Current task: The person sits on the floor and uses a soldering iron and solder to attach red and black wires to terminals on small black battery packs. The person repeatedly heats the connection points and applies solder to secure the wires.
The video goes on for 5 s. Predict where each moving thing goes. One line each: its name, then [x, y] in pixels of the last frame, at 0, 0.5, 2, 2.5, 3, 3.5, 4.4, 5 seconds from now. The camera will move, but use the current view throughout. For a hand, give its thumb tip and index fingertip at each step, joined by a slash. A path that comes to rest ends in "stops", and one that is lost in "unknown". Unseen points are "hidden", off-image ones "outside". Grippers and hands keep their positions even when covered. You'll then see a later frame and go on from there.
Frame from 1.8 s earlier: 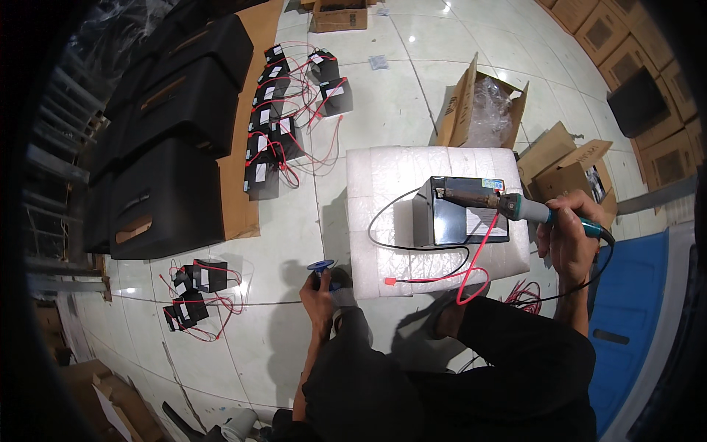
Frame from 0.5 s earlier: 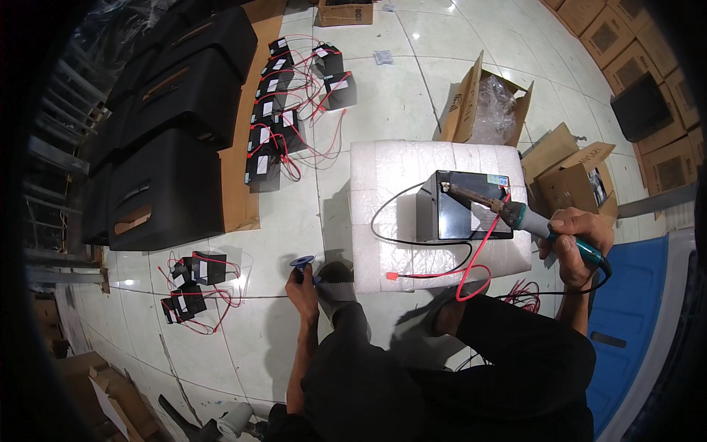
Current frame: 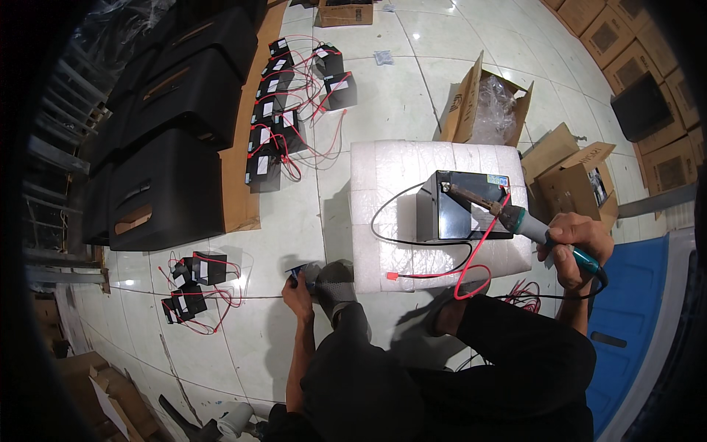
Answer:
soldering iron with teal and grey handle: [524, 223] [539, 216] [565, 220] [527, 221] [522, 221] [520, 225] stops
blue solder spool: [296, 275] [297, 276] hidden [311, 278] stops
black wire lead: [372, 228] [372, 228] [369, 171] [393, 222] [399, 224] [402, 229] stops
left hand: [301, 273]/[302, 278] [292, 275]/[285, 279] [376, 177]/[370, 169] [404, 223]/[403, 210] [407, 225]/[406, 212] [413, 229]/[409, 218] [422, 225]/[421, 221] [420, 227]/[419, 219]
right hand: [554, 247]/[552, 235] [575, 238]/[569, 224] [597, 251]/[588, 234] [565, 241]/[556, 227] [558, 242]/[549, 228] [548, 254]/[550, 240] [544, 259]/[548, 243] [541, 260]/[545, 244]

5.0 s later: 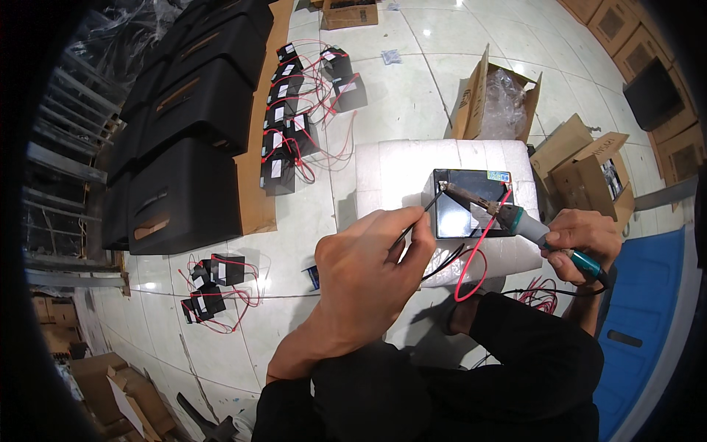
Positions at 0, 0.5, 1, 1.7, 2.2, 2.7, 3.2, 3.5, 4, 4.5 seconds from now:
black wire lead: [410, 228] [412, 227] [432, 202] [434, 201] [435, 197] [434, 201] [437, 192] [436, 198] [439, 201] [439, 203]
left hand: [419, 225]/[417, 218] [422, 225]/[422, 216] [422, 222]/[419, 218] [428, 220]/[421, 215] [428, 215]/[418, 209] [428, 213]/[409, 226] [420, 202]/[416, 196] [423, 213]/[421, 205] [429, 220]/[425, 211] [431, 220]/[423, 217]
right hand: [547, 257]/[551, 240] [547, 260]/[550, 241] [546, 259]/[550, 240] [551, 248]/[553, 227] stops

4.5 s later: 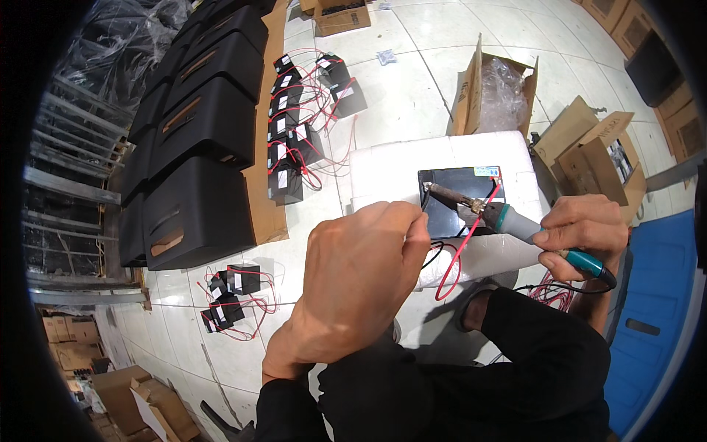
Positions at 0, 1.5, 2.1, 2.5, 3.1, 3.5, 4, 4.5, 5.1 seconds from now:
soldering iron with teal and grey handle: [510, 220] [514, 212] [513, 219] [519, 206] [516, 207] [516, 212] [512, 219] [512, 221] [522, 215]
right hand: [539, 256]/[538, 240] [547, 240]/[544, 221] [542, 255]/[542, 235] [551, 235]/[550, 215] [550, 233]/[547, 215] [549, 241]/[547, 221] [540, 258]/[542, 238] [539, 261]/[540, 240] [548, 254]/[552, 230]

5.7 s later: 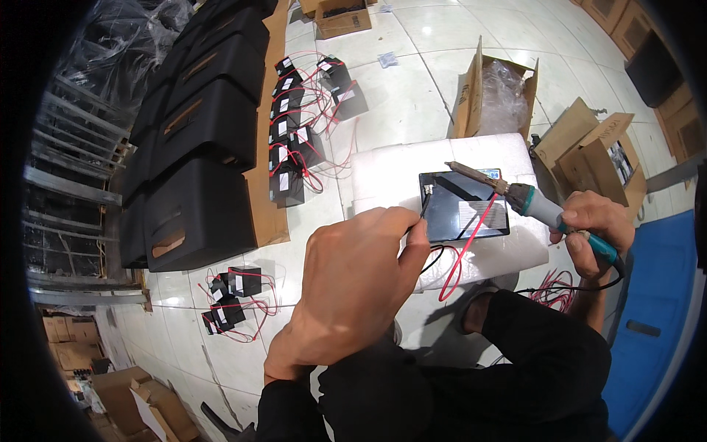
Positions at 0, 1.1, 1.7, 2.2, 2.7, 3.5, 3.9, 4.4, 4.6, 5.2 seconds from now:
soldering iron with teal and grey handle: [534, 203] [519, 216] [508, 221] [505, 231] [510, 222] [543, 204] [547, 198] [548, 203] [551, 210] [512, 213]
black wire lead: [422, 214] [410, 227] [411, 230] [410, 233] [411, 232] [398, 233] [386, 223] [388, 223] stops
left hand: [414, 231]/[408, 224] [415, 233]/[409, 222] [413, 238]/[404, 235] [416, 240]/[405, 236] [417, 236]/[406, 238] [394, 245]/[389, 247] [383, 243]/[380, 228] [383, 236]/[378, 226] [380, 228]/[375, 219] [384, 226]/[380, 224]
right hand: [562, 242]/[564, 217] [550, 249]/[550, 230] [540, 251]/[539, 235] [530, 268]/[532, 252] [542, 254]/[541, 237] [579, 234]/[570, 215] [579, 231]/[571, 211] [583, 240]/[576, 217] [585, 245]/[578, 220] [553, 236]/[544, 219]

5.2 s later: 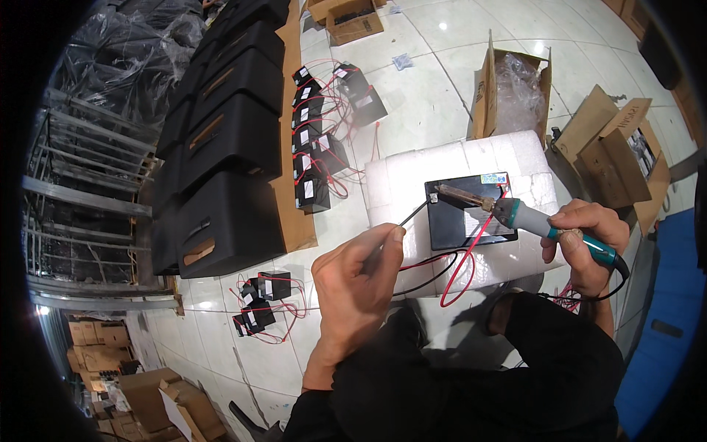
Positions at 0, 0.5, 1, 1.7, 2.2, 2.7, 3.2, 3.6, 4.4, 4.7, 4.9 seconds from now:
soldering iron with teal and grey handle: [520, 217] [522, 216] [519, 219] [517, 227] [516, 236] [519, 221] stops
black wire lead: [400, 225] [401, 228] [407, 233] [418, 228] [420, 223] [421, 222] [419, 215] [427, 203] stops
left hand: [394, 234]/[392, 231] [397, 238]/[391, 234] [405, 244]/[400, 239] [414, 240]/[416, 222] [416, 238]/[416, 221] [417, 233]/[416, 220] [413, 226]/[407, 222] [409, 223]/[414, 205] [414, 223]/[418, 208] stops
right hand: [563, 240]/[554, 222] [565, 235]/[555, 220] [563, 239]/[551, 223] [548, 263]/[547, 246] [544, 277]/[541, 263] [556, 260]/[550, 241] [559, 252]/[550, 231] [559, 252]/[549, 233] [553, 262]/[549, 246] stops

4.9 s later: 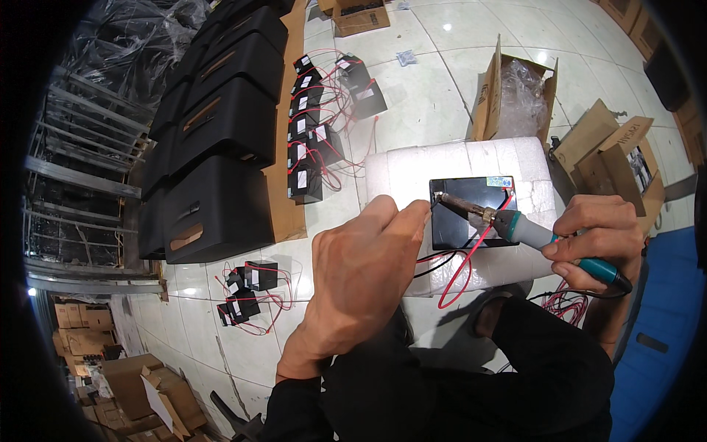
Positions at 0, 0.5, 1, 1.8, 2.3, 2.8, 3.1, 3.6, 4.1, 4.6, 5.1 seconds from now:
soldering iron with teal and grey handle: [520, 229] [521, 226] [521, 226] [529, 215] [527, 215] [529, 217] [542, 212] [592, 174] [559, 210] [529, 223] [526, 223]
blue solder spool: hidden hidden hidden hidden hidden hidden [346, 283] [351, 275] [315, 220] [381, 181] [387, 183]
black wire lead: [432, 206] [432, 207] [432, 207] [431, 207] [431, 210] [407, 230] [359, 276] stops
left hand: [416, 224]/[422, 208] [417, 224]/[421, 209] [416, 224]/[422, 209] [418, 224]/[421, 210] [418, 226]/[420, 209] [402, 241]/[399, 226] [284, 232]/[288, 223] [351, 277]/[338, 281] [318, 224]/[322, 214] [388, 202]/[392, 178] [392, 201]/[392, 182]
right hand: [553, 272]/[551, 254] [556, 264]/[553, 248] [556, 263]/[553, 248] [564, 251]/[562, 230] [561, 251]/[558, 230] [564, 251]/[562, 232] [580, 250]/[577, 228] [630, 222]/[622, 193] [589, 247]/[587, 218] [565, 258]/[560, 234] [560, 257]/[555, 235]

